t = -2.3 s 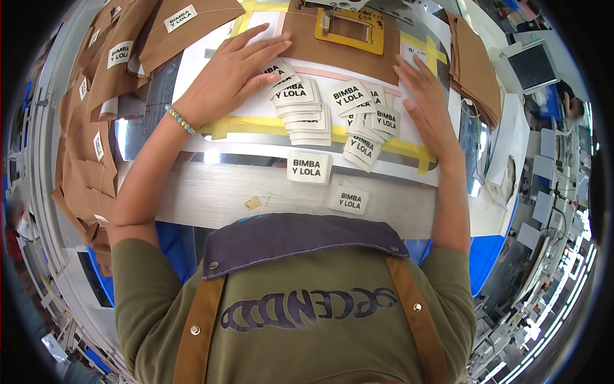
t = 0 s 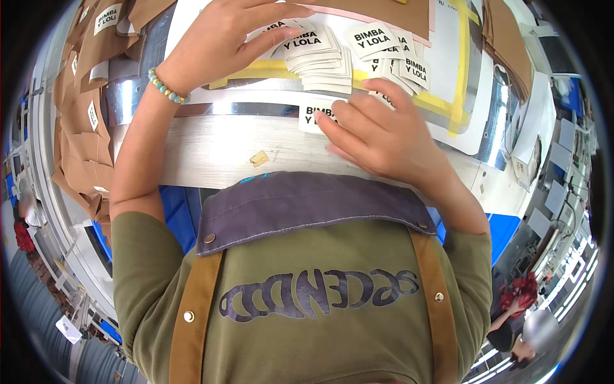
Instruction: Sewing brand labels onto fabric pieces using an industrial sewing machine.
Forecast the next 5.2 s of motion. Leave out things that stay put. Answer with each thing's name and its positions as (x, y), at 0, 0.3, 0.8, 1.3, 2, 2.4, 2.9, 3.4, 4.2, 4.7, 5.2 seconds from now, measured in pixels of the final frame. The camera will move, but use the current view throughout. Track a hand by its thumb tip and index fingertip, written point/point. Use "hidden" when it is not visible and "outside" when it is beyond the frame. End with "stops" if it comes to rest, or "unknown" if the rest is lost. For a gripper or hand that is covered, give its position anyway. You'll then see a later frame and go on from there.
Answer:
white BIMBA Y LOLA label: (320, 115) (394, 60) stops
white BIMBA Y LOLA label: (371, 157) (371, 157) (363, 154) (398, 77) (399, 67) (401, 63) (383, 22) (380, 12) outside outside outside
left hand: (283, 37)/(307, 13) (279, 45)/(297, 24) (288, 53)/(303, 26) (283, 43)/(308, 25) (324, 54)/(345, 38) (372, 60)/(370, 46) (362, 17)/(361, 22) outside (336, 5)/outside (337, 2)/outside (333, 3)/outside
right hand: (347, 133)/(337, 117) (405, 83)/(404, 71) (373, 176)/(361, 158) (404, 100)/(401, 82) (400, 72)/(403, 53) (410, 63)/(416, 57) (402, 47)/(415, 19) (398, 38)/(389, 19) outside outside (389, 11)/outside

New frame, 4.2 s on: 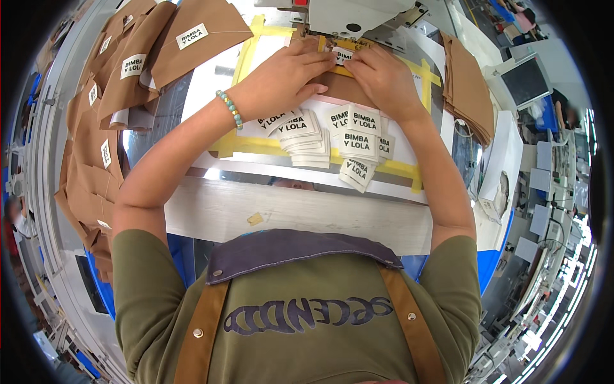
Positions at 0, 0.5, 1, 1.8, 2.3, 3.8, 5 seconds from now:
white BIMBA Y LOLA label: (343, 58) (343, 57) (346, 60) (342, 57) (342, 57) (337, 48) (323, 52)
brown fabric piece: (345, 81) (345, 81) (345, 81) (345, 81) (325, 79) (340, 69) (329, 72)
left hand: (320, 86)/(333, 61) (321, 83)/(334, 64) (318, 83)/(328, 58) (330, 112)/(351, 89) outside/(395, 379) (299, 79)/(317, 52) (308, 73)/(322, 56)
right hand: (357, 75)/(353, 68) (357, 77)/(356, 65) (363, 88)/(361, 71) (360, 76)/(339, 63) (361, 75)/(341, 63) (417, 73)/(415, 63) (412, 314)/(385, 308)

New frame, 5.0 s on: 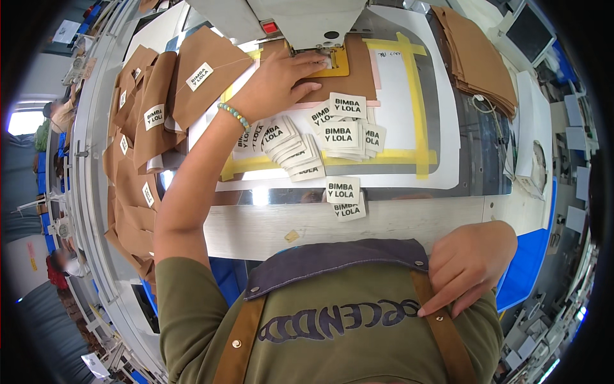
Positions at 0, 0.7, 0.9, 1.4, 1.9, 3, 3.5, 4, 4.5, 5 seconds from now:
white BIMBA Y LOLA label: (324, 62) (344, 59) (344, 59) (344, 59) (344, 59) (344, 59) (328, 61) (341, 69) (274, 62) (274, 62)
brown fabric piece: (336, 81) (320, 71) (334, 77) (371, 94) (344, 83) (336, 81) (325, 79) (348, 83) (276, 72) (276, 72)
brown fabric piece: (202, 79) (202, 79) (202, 79) (202, 79) (202, 79) (202, 79) (202, 79) (202, 79) (204, 88) (167, 120)
pair of white BIMBA Y LOLA labels: (344, 197) (344, 197) (344, 197) (342, 210) (341, 212) (375, 156) (374, 162) stops
left hand: (315, 86)/(324, 67) (275, 74)/(280, 53) (257, 80)/(261, 57) (287, 94)/(292, 65) (292, 85)/(294, 56) (310, 58)/(294, 51) (284, 59)/(277, 57) (305, 69)/(297, 60) (199, 74)/(187, 54) (156, 122)/(137, 120)
right hand: (450, 315)/(421, 310) (448, 310)/(436, 296) (400, 253)/(393, 225) (357, 218)/(346, 206) (363, 216)/(353, 210) (367, 161)/(359, 122) (381, 157)/(370, 121) unknown

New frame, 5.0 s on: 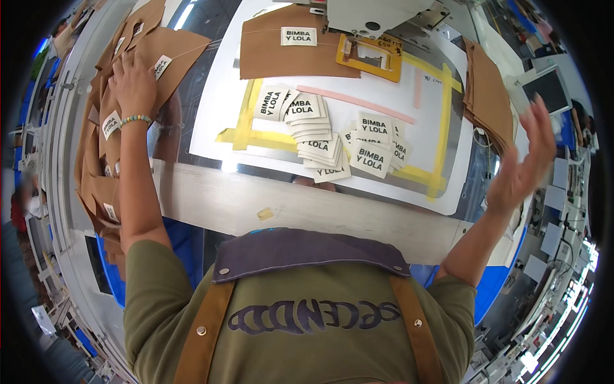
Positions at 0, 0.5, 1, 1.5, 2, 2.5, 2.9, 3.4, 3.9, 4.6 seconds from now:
white BIMBA Y LOLA label: (298, 36) (288, 31) (269, 32) (269, 36) (269, 36) (269, 36) (269, 36) (281, 33) (264, 28) (249, 35)
brown fabric piece: (296, 46) (291, 42) (272, 42) (269, 44) (269, 44) (269, 44) (269, 44) (280, 44) (268, 36) (254, 42)
brown fabric piece: hidden (491, 91) (491, 96) (495, 89) (441, 76) (402, 66) (378, 83) (362, 78) stops
left hand: (151, 66)/(133, 59) (273, 53)/(274, 17) (243, 54)/(247, 21) (257, 67)/(264, 38) (327, 177)/(350, 126) (333, 97)/(340, 83) (313, 110)/(335, 79) (277, 49)/(287, 30) (238, 52)/(228, 27) (198, 57)/(203, 48)
right hand: (511, 140)/(522, 106) (475, 119)/(481, 103) (480, 119)/(482, 110) (489, 106)/(490, 100) (420, 109)/(412, 98) (356, 90)/(352, 82) (410, 132)/(416, 99) (394, 137)/(397, 95) (392, 141)/(395, 98) (395, 136)/(395, 97)

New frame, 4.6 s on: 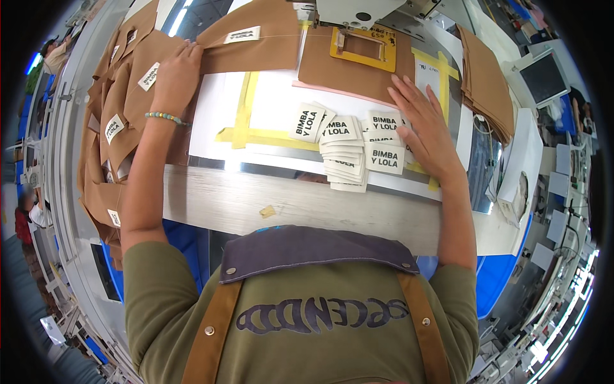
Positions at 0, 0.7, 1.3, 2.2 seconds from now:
left hand: (193, 60)/(197, 51) (300, 105)/(317, 75) (293, 105)/(302, 75) (291, 104)/(306, 72)
right hand: (394, 127)/(392, 88) (399, 122)/(401, 90) (399, 124)/(398, 90) (406, 129)/(401, 96)

